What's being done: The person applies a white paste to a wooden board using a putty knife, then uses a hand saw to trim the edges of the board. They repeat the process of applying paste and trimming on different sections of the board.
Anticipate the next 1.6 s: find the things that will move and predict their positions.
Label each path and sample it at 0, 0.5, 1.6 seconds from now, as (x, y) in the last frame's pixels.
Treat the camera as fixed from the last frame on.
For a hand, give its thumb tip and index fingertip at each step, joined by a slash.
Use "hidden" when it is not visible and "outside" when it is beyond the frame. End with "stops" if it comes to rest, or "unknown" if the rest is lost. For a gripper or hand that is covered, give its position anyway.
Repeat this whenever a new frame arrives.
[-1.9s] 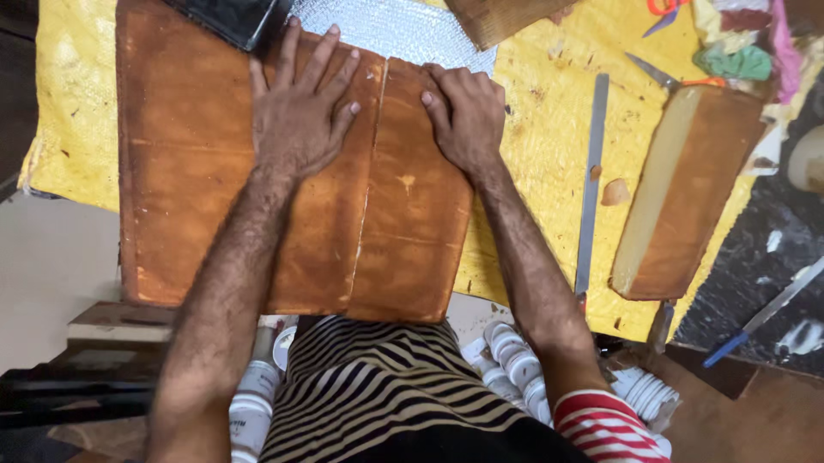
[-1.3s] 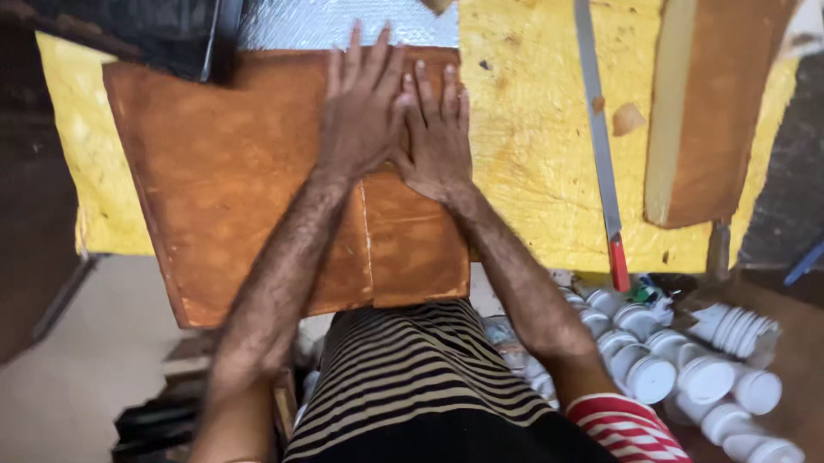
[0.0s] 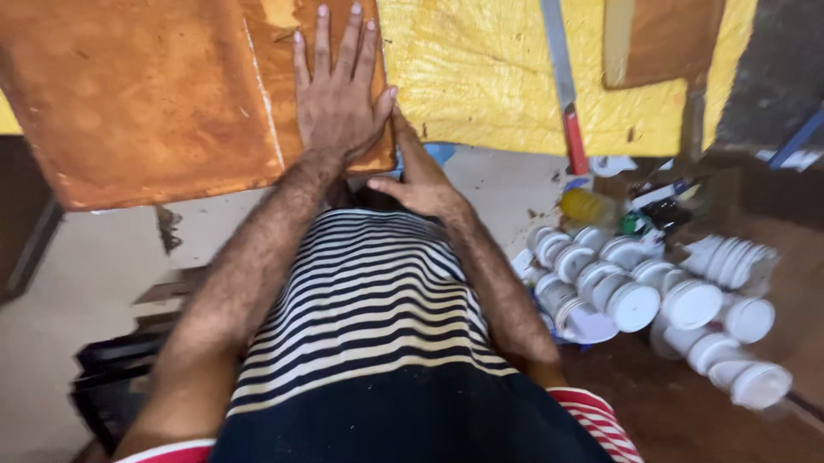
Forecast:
narrow brown sponge cake slab with a pale patch: (322, 51) (327, 60) (271, 53)
left hand: (400, 91)/(371, 24) (333, 142)/(289, 73) (345, 110)/(307, 32)
right hand: (373, 189)/(401, 114) (354, 204)/(348, 132) (420, 141)/(455, 102)

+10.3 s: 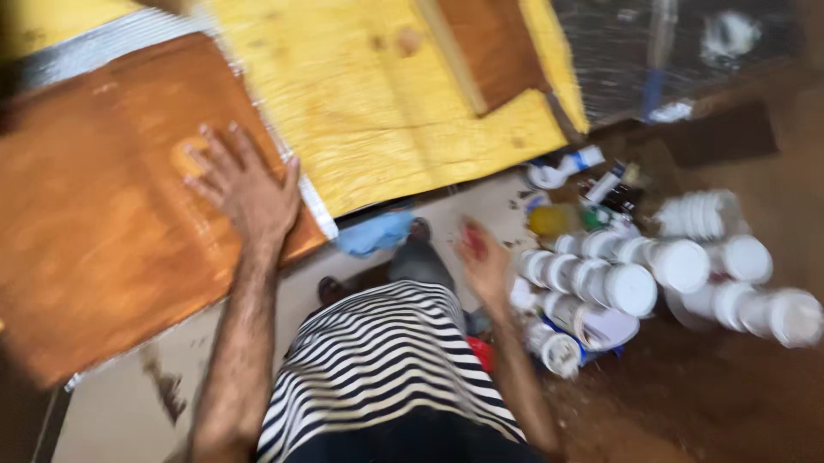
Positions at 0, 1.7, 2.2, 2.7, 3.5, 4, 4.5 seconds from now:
narrow brown sponge cake slab with a pale patch: (225, 154) hidden hidden (442, 61) stops
blue-handled palette knife: (659, 54) outside (732, 84) outside outside outside (745, 52)
right hand: (462, 245)/(473, 223) (752, 86)/(780, 53) (702, 132)/(693, 97) outside outside outside (704, 112)/(715, 91)

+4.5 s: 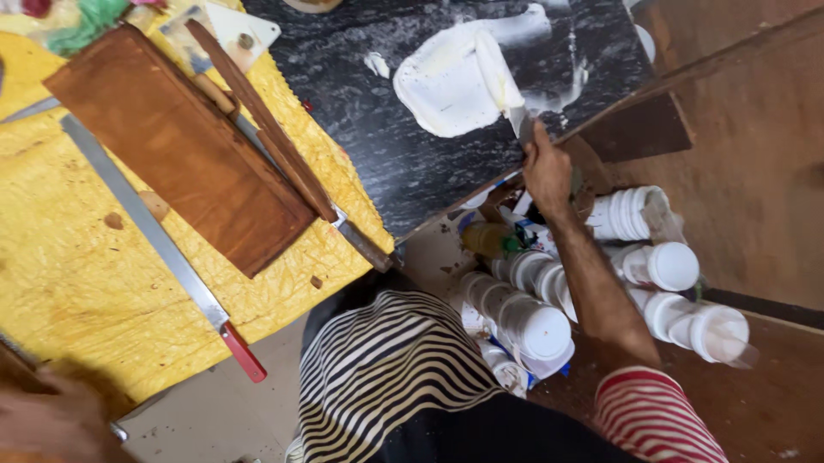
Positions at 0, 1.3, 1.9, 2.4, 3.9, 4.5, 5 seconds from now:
blue-handled palette knife: (514, 107) (563, 62) (460, 146) (480, 131) (554, 86) (581, 83) (430, 145)
left hand: (52, 377)/outside (107, 352)/(91, 345) (109, 348)/(93, 343) (109, 347)/(87, 345) (116, 342)/(89, 339) (121, 341)/(95, 338) (121, 346)/(97, 344)
right hand: (526, 146)/(533, 119) (571, 117)/(571, 86) (503, 182)/(475, 157) (507, 177)/(490, 144) (532, 135)/(543, 104) (594, 136)/(598, 100) (447, 199)/(454, 166)

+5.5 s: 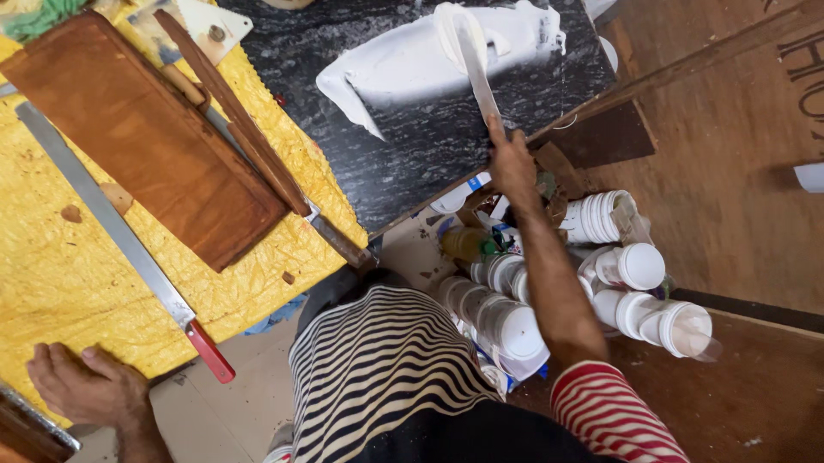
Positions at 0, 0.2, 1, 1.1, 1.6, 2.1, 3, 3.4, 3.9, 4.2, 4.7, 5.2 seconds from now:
narrow brown sponge cake slab with a pale patch: (15, 440) (15, 440) (15, 440) (15, 440) (15, 440) (15, 440) (15, 440) (15, 440) (15, 440) (15, 440) (15, 440) outside
blue-handled palette knife: (483, 93) (528, 82) (386, 173) (399, 191) (485, 134) (514, 104) (469, 124) (456, 139) (495, 149) (557, 133) (436, 196) (270, 252)
left hand: (85, 357)/(62, 350) (88, 354)/(59, 348) (85, 355)/(60, 351) (85, 354)/(59, 351) (89, 353)/(60, 351) (89, 353)/(61, 353) (91, 341)/(53, 344) (96, 352)/(53, 354) unknown
right hand: (497, 152)/(495, 118) (533, 142)/(541, 111) (408, 208)/(410, 183) (434, 219)/(423, 209) (508, 178)/(500, 147) (522, 156)/(518, 123) (492, 165)/(491, 169) (472, 199)/(471, 182) (510, 193)/(503, 183) (572, 181)/(568, 155) (455, 249)/(447, 218) (319, 311)/(306, 283)

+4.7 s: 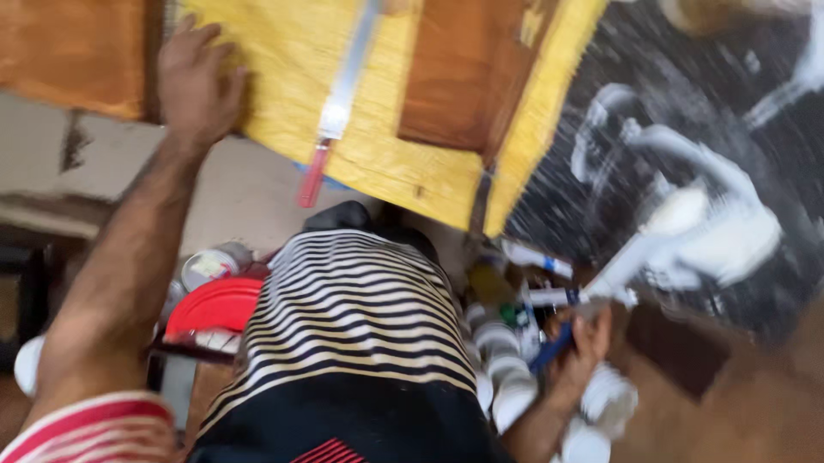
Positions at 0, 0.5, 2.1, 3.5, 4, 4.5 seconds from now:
narrow brown sponge cake slab with a pale patch: (97, 51) (122, 32) (143, 27) (153, 37) (147, 43) (128, 43)
blue-handled palette knife: (615, 277) (505, 174) hidden outside outside outside
left hand: (236, 68)/(229, 50) (218, 9)/outside outside (162, 5)/outside (163, 9)/outside (179, 21)/outside
right hand: (579, 323)/(597, 297) (480, 248)/(493, 220) outside outside unknown

